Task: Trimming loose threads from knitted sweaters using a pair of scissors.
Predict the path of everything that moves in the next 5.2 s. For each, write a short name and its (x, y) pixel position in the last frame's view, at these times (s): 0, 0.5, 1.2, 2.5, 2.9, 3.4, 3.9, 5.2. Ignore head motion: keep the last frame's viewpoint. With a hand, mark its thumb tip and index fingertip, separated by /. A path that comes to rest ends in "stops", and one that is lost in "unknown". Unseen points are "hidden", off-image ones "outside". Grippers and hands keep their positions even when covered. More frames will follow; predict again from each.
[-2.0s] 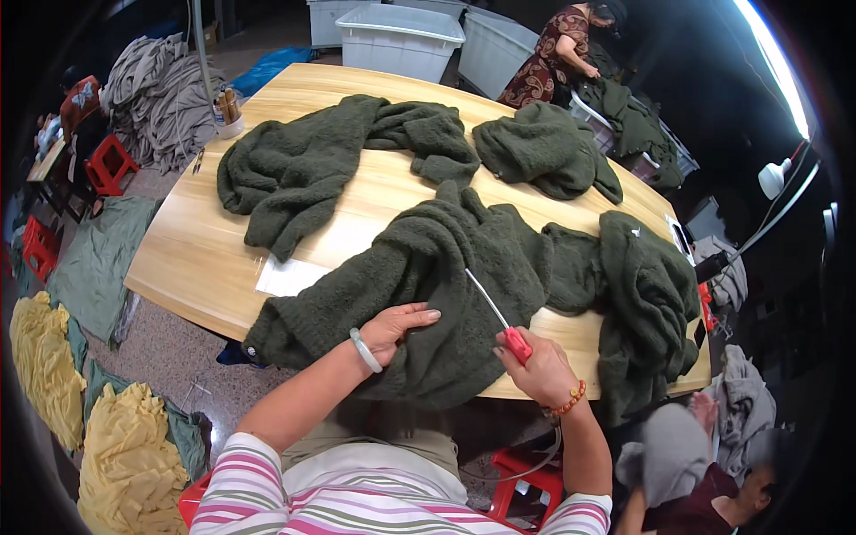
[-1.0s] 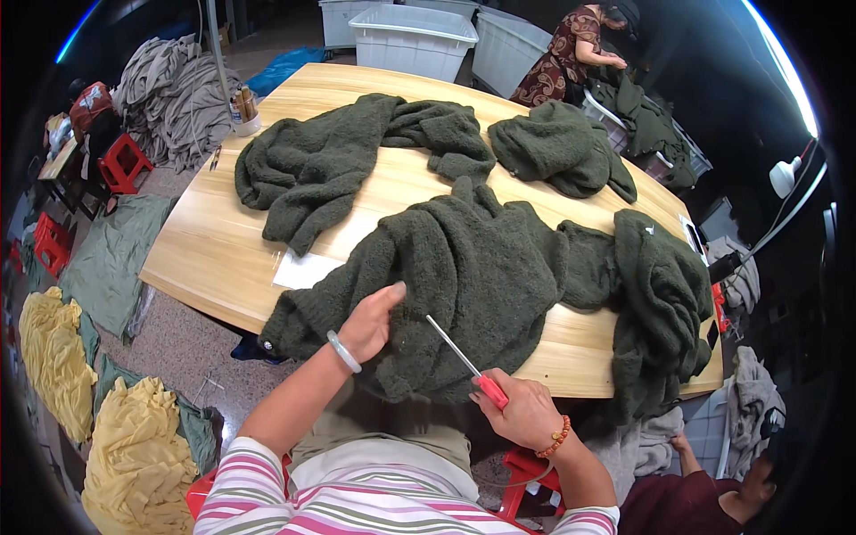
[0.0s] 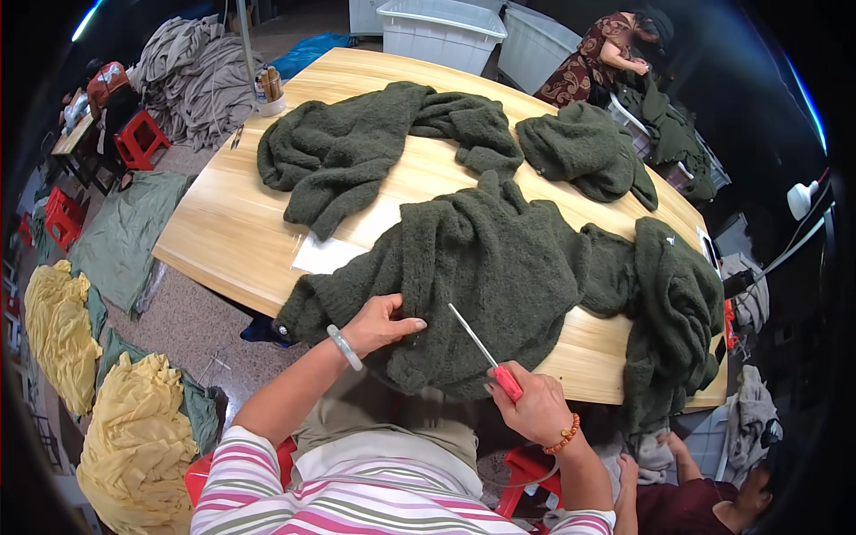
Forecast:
red-handled trimming tool with metal tip: (499, 370) (475, 408) (477, 391) (481, 396) (459, 416) (494, 362) (504, 306) hidden
dark green knitted sweater: (461, 281) (466, 287) (466, 282) (454, 281) (472, 292) (475, 282) (476, 279) (620, 240)
left hand: (422, 321)/(418, 317) (411, 317)/(405, 330) (405, 314)/(407, 324) (397, 353)/(388, 346) (390, 358)/(386, 344) (375, 342)/(364, 318) (368, 342)/(369, 317) (472, 307)/(488, 274)
right hand: (493, 387)/(500, 376) (480, 423)/(489, 415) (475, 405)/(481, 394) (478, 414)/(484, 401) (468, 427)/(478, 422) (483, 379)/(488, 365) (488, 329)/(502, 307) (674, 281)/(684, 264)

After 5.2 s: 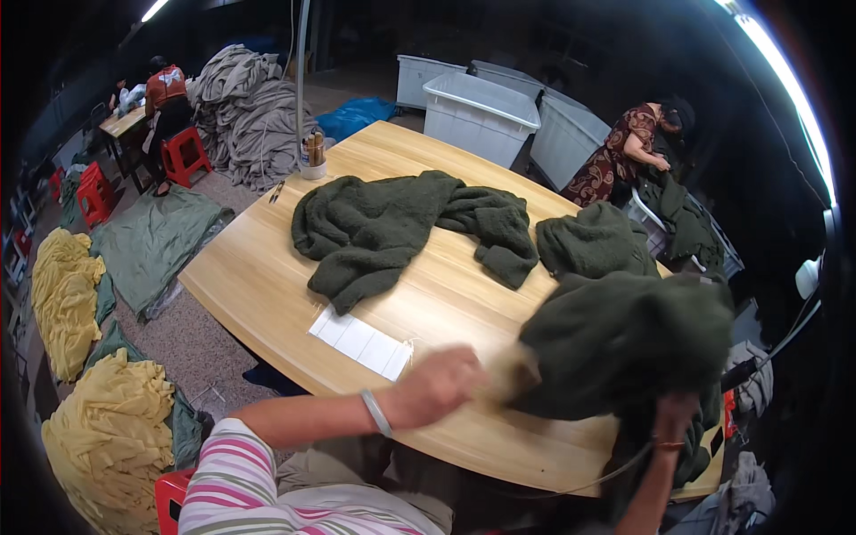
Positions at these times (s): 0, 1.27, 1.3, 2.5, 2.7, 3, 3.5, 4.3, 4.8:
red-handled trimming tool with metal tip: hidden (507, 397) (500, 400) (523, 418) (511, 420) (473, 444) (467, 452) (468, 450) (457, 447)
dark green knitted sweater: (626, 344) (653, 386) stops
dark green knitted sweater: (388, 227) (434, 337) (436, 338) (431, 346) (432, 351) (429, 349) (435, 343) stops
left hand: (470, 400)/(488, 373) (396, 410)/(410, 387) (391, 413)/(407, 391) (409, 432)/(421, 402) (389, 489)/(395, 469) (427, 408)/(433, 378) (421, 391)/(432, 366) (419, 397)/(428, 372) (406, 389)/(425, 371)
right hand: (673, 384)/(685, 366) (511, 436)/(517, 412) (505, 438)/(510, 415) (517, 444)/(524, 426) (507, 448)/(515, 427) (477, 471)/(485, 448) (473, 480)/(482, 467) (474, 476)/(481, 459) (467, 474)/(474, 459)

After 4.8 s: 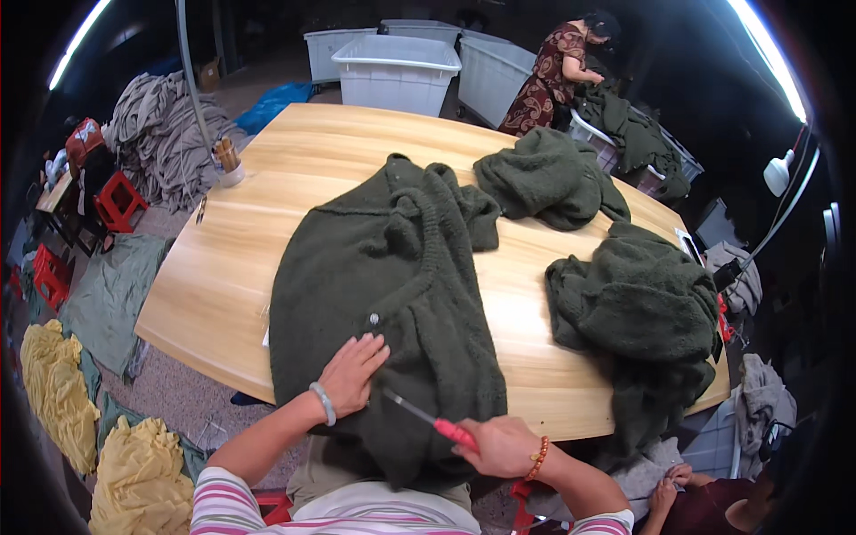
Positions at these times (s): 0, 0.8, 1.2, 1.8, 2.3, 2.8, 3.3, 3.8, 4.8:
red-handled trimming tool with metal tip: (440, 425) (529, 395) (526, 389) (489, 411) (479, 406) (423, 390) (390, 353) (407, 378) (388, 355)
dark green knitted sweater: (391, 314) (388, 314) (383, 349) (391, 356) (383, 350) (383, 352) (382, 346) stops
left hand: (373, 377)/(386, 353) (428, 207)/(429, 216) (395, 476)/(397, 454) (390, 301)/(387, 273) (314, 305)/(319, 307) (333, 295)/(338, 299) (335, 300)/(336, 300) (328, 315)/(335, 314) (323, 297)/(334, 297)
right hand: (458, 451)/(462, 432) (526, 422)/(525, 401) (522, 420)/(523, 397) (491, 441)/(493, 418) (483, 435)/(483, 410) (432, 424)/(438, 397) (405, 385)/(418, 374) (422, 407)/(431, 388) (403, 385)/(413, 371)

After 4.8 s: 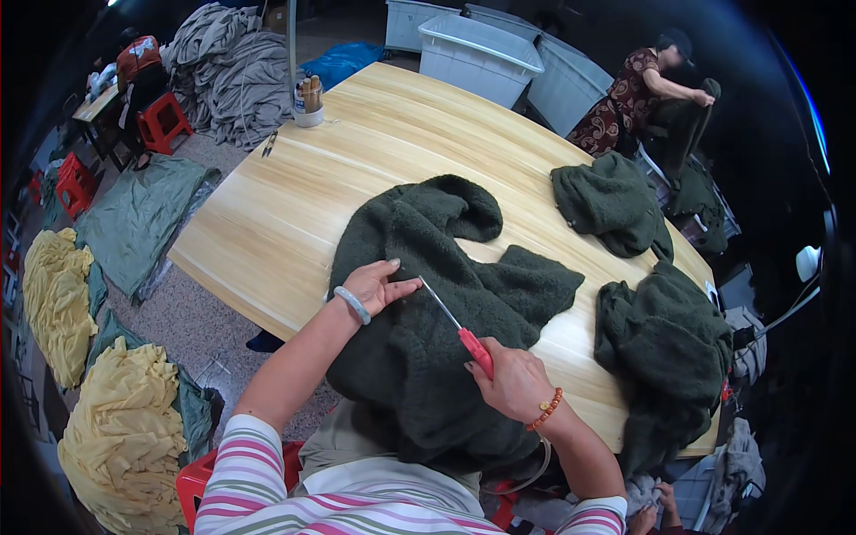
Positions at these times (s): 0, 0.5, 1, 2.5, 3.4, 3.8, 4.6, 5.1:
red-handled trimming tool with metal tip: (464, 333) (456, 313) (474, 342) (523, 386) (684, 392) (714, 390) (646, 414) (618, 365)
dark green knitted sweater: (432, 318) (431, 315) (431, 317) (448, 324) (584, 346) (706, 331) (680, 346) (680, 346)
dark green knitted sweater: hidden hidden (592, 194) (592, 194) (592, 194) (592, 194) (602, 210) (540, 219)
left hand: (395, 261)/(406, 263) (399, 270)/(403, 273) (397, 296)/(406, 303) (441, 427)/(434, 345) (531, 466)/(582, 420) (540, 358)/(561, 326) (478, 259)/(485, 254) (249, 254)/(249, 250)
right hand: (474, 365)/(484, 354) (464, 349)/(478, 340) (482, 375)/(494, 362) (524, 419)/(533, 405) (636, 386)/(638, 357) (705, 385)/(702, 389) (628, 422)/(638, 411) (606, 387)/(614, 368)

